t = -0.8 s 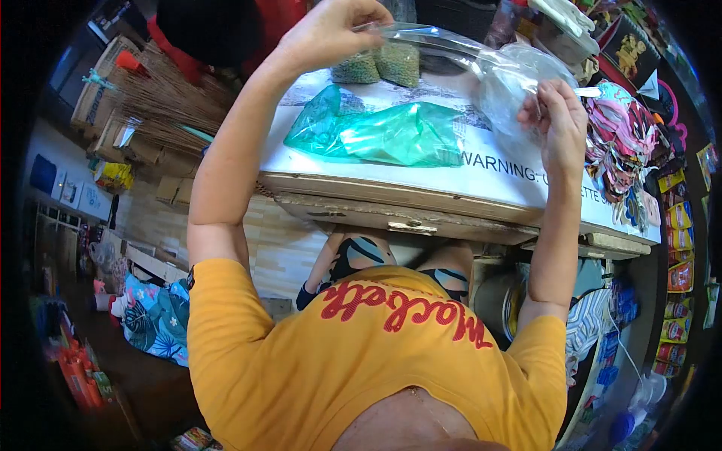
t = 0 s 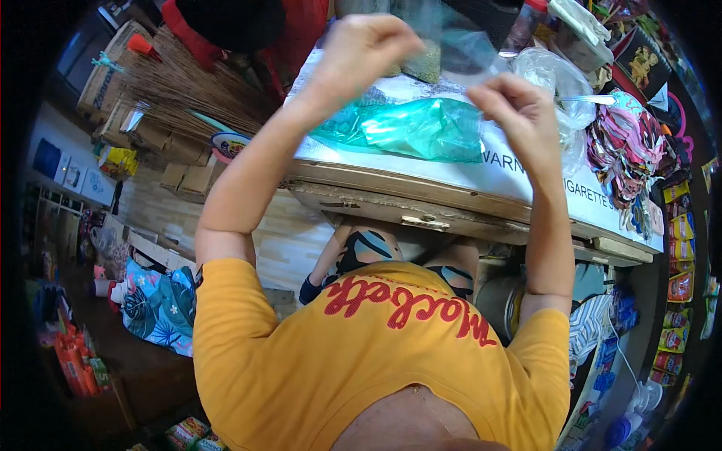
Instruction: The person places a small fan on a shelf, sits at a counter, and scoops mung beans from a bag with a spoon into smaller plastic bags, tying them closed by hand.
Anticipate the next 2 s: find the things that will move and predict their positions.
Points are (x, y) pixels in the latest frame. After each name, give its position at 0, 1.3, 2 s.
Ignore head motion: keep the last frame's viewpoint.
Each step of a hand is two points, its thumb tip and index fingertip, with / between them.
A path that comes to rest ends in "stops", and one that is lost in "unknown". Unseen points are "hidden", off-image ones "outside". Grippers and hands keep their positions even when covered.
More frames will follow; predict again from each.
small clear plastic bag: (453, 56) (458, 83) hidden
translucent white plastic bag: (555, 92) (537, 106) (554, 111)
left hand: (419, 44)/(415, 50) (391, 57)/(408, 50) (538, 83)/(552, 85)
right hand: (469, 95)/(479, 97) (551, 76)/(545, 59) (585, 95)/(596, 81)

